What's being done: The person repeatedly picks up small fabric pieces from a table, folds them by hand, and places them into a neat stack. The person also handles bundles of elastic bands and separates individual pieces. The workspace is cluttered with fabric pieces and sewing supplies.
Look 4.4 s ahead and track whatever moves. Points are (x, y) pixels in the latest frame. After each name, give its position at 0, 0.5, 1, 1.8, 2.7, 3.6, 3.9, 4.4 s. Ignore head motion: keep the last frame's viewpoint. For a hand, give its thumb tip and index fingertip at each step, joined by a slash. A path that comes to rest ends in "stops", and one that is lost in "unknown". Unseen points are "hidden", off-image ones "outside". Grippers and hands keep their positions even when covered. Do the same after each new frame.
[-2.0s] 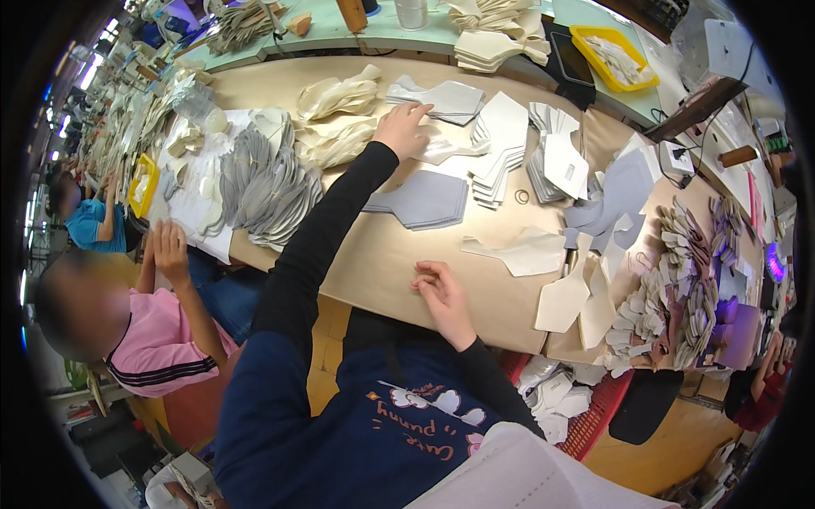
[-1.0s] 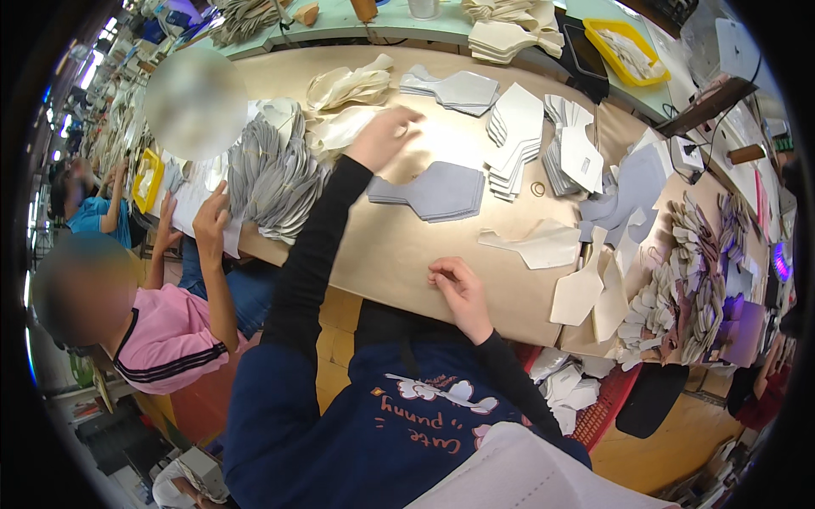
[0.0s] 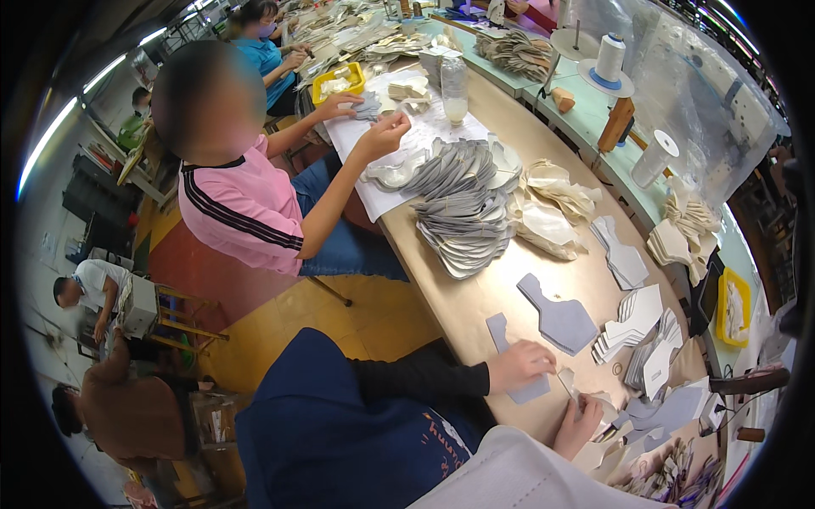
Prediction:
gray fabric piece: (522, 375) (538, 363) stops
thin white adhesive lining piece: (588, 402) (589, 402) (597, 404) (528, 421) (512, 411) (495, 375) stops
left hand: (538, 379)/(550, 374) (551, 405)/(556, 404) (550, 413)/(568, 406) (508, 403)/(524, 383) (463, 365)/(481, 351) (454, 356)/(471, 348) (454, 355)/(470, 347) (463, 351)/(478, 341)
right hand: (570, 404)/(583, 398) (578, 408)/(587, 405) (589, 412)/(591, 412) (515, 411)/(536, 395) (504, 395)/(505, 400) (488, 350)/(488, 363) stops

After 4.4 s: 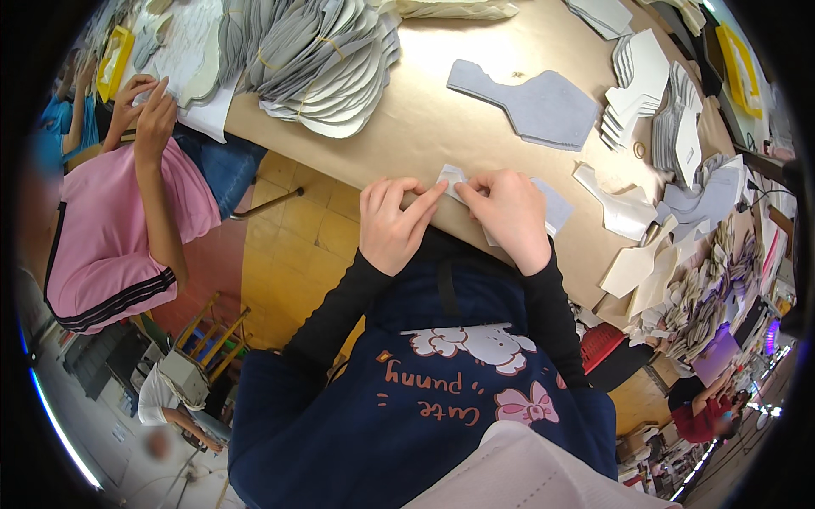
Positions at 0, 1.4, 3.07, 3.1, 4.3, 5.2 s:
thin white adhesive lining piece: (489, 220) (502, 215) (498, 213) (498, 213) (515, 210) (490, 201)
left hand: (431, 206)/(441, 184) (434, 187)/(435, 172) (471, 235)/(490, 231) (472, 236)/(490, 231) (525, 224)/(553, 205) (482, 176)/(499, 149)
right hand: (462, 185)/(472, 200) (546, 209)/(542, 197) (542, 201)/(544, 183) (543, 201)/(544, 183) (540, 253)/(548, 243) (511, 254)/(537, 216)

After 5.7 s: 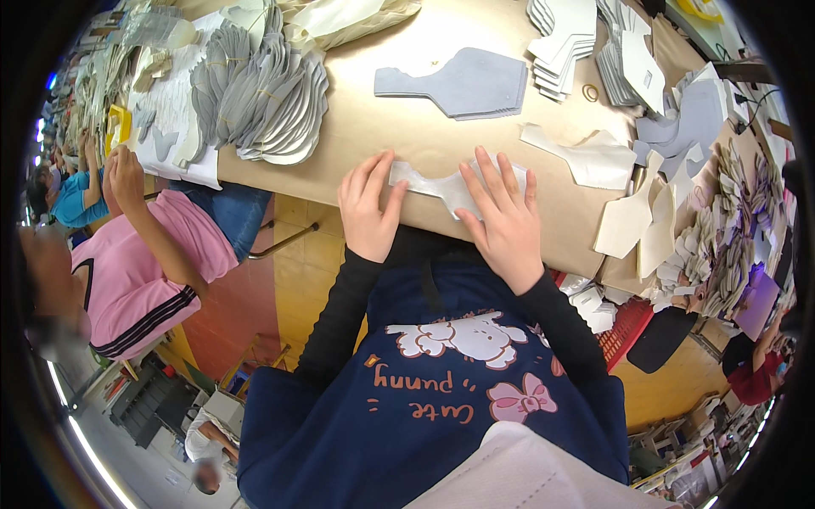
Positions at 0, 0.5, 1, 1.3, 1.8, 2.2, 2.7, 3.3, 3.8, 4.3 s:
gray fabric piece: (474, 169) (465, 191) (491, 242) (500, 242) (527, 220) (531, 215) (508, 233) (521, 239) (527, 249) (520, 249)
thin white adhesive lining piece: (465, 193) (466, 196) (488, 245) (497, 247) (519, 223) (523, 218) (500, 238) (513, 249) (522, 259) (514, 265)
left hand: (401, 184)/(393, 154) (399, 189)/(396, 178) (445, 157)/(455, 135) (508, 217)/(485, 132) (512, 217)/(498, 177) (512, 220)/(514, 208) (511, 175)/(515, 179) (507, 177)/(512, 179) (508, 185)/(516, 187) (514, 184)/(511, 177)
right hand: (465, 207)/(471, 162) (477, 191)/(479, 155) (479, 207)/(486, 206) (496, 197)/(502, 200) (533, 176)/(537, 182) (541, 177)/(546, 182) (511, 197)/(521, 198) (500, 214)/(516, 203) (509, 220)/(516, 217) (495, 238)/(505, 233)

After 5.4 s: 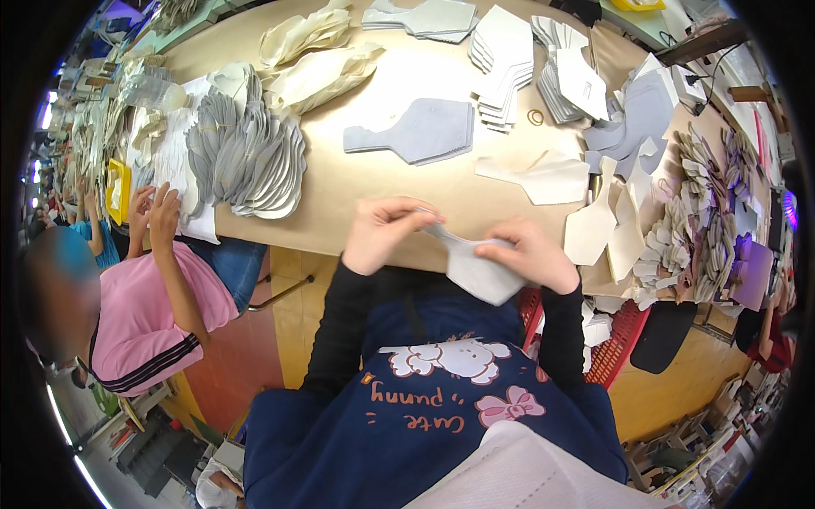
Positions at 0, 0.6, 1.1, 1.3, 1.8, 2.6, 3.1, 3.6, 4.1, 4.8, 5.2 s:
gray fabric piece: (479, 266) (481, 217) (434, 19) stops
thin white adhesive lining piece: (479, 270) (481, 220) (434, 18) stops
thin white adhesive lining piece: (549, 178) (549, 178) (549, 178) (549, 178) (549, 178) (549, 178) (549, 178) (549, 178) (549, 178) (578, 225) (590, 262)
left hand: (427, 217)/(433, 217) (414, 181)/(422, 173) outside outside outside (346, 84)/(341, 68) (317, 75)/(314, 71) (503, 133)/(508, 110) (523, 190)/(538, 167) (526, 200)/(535, 186) (536, 228)/(553, 193)
right hand: (480, 245)/(490, 249) (505, 211)/(524, 189) (485, 211)/(499, 182) (486, 211)/(496, 183) (485, 211)/(493, 186) (484, 210)/(485, 197) (484, 209)/(484, 197) (497, 215)/(496, 206) (590, 218)/(595, 207) (601, 237)/(594, 218) (606, 263)/(610, 252)

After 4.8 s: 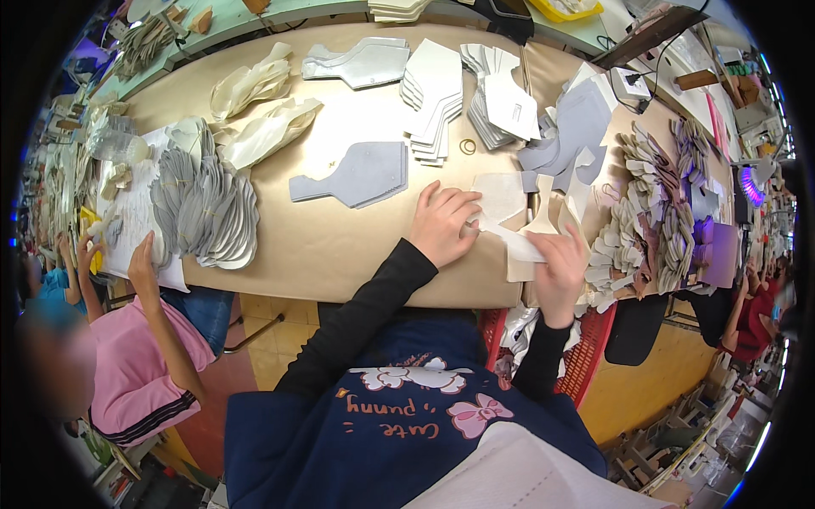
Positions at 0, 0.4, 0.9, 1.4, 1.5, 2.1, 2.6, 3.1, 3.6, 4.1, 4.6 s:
thin white adhesive lining piece: (520, 244) (537, 277) (434, 273) (478, 295) (487, 298) (510, 289) (406, 291) stops
gray fabric piece: (365, 173) (365, 173) (365, 173) (365, 173) (370, 171) (413, 265) (411, 249) stops
left hand: (468, 225)/(476, 212) (477, 253)/(489, 219) (407, 263)/(424, 247) (377, 199)/(378, 172) (370, 194)/(373, 170) (396, 305)/(404, 287) (352, 273)/(352, 259) (352, 272)/(353, 258) (350, 270)/(347, 253) (350, 259)/(351, 242) (347, 256)/(348, 242)
right hand: (544, 252)/(534, 235) (554, 275)/(556, 264) (422, 274)/(422, 251) (482, 293)/(474, 289) (489, 295)/(482, 290) (509, 284)/(507, 274) (370, 266)/(375, 276) (362, 248)/(368, 261) (361, 249)/(370, 263) (361, 257)/(368, 265) (427, 297)/(419, 267)

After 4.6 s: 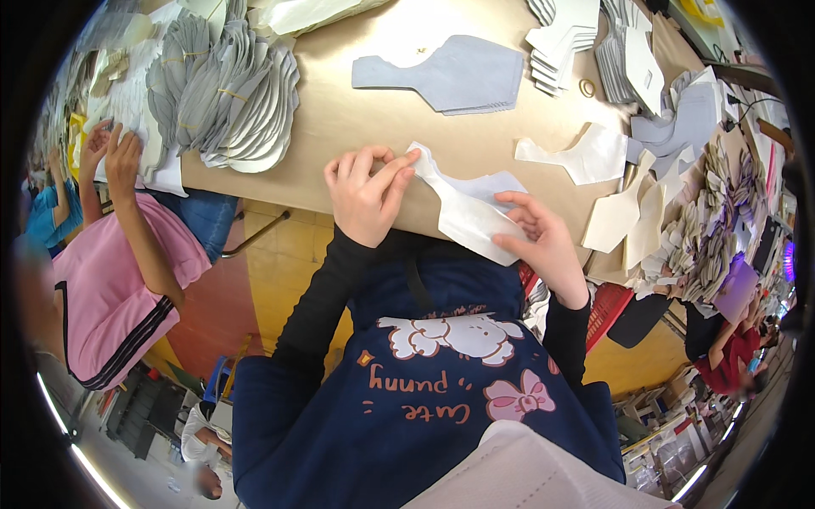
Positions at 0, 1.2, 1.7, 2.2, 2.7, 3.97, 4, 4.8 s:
thin white adhesive lining piece: (476, 223) (480, 209) (484, 203) (491, 203) (485, 195) (521, 215) (521, 212) (524, 242)
gray fabric piece: (497, 187) (497, 187) (497, 187) (497, 187) (497, 187) (535, 230) (535, 227) (551, 258)
left hand: (409, 169)/(413, 153) (441, 198)/(439, 183) (462, 205)/(472, 193) (464, 207)/(485, 186) (486, 235)/(501, 202) (458, 196)/(470, 173) (466, 193)/(480, 173) (495, 224)/(510, 207)
right hand: (495, 240)/(491, 202) (506, 212)/(510, 187) (506, 207)/(512, 184) (522, 218)/(532, 196) (514, 241)/(518, 211) (553, 199)/(540, 173) (551, 194)/(534, 168) (556, 204)/(565, 185)

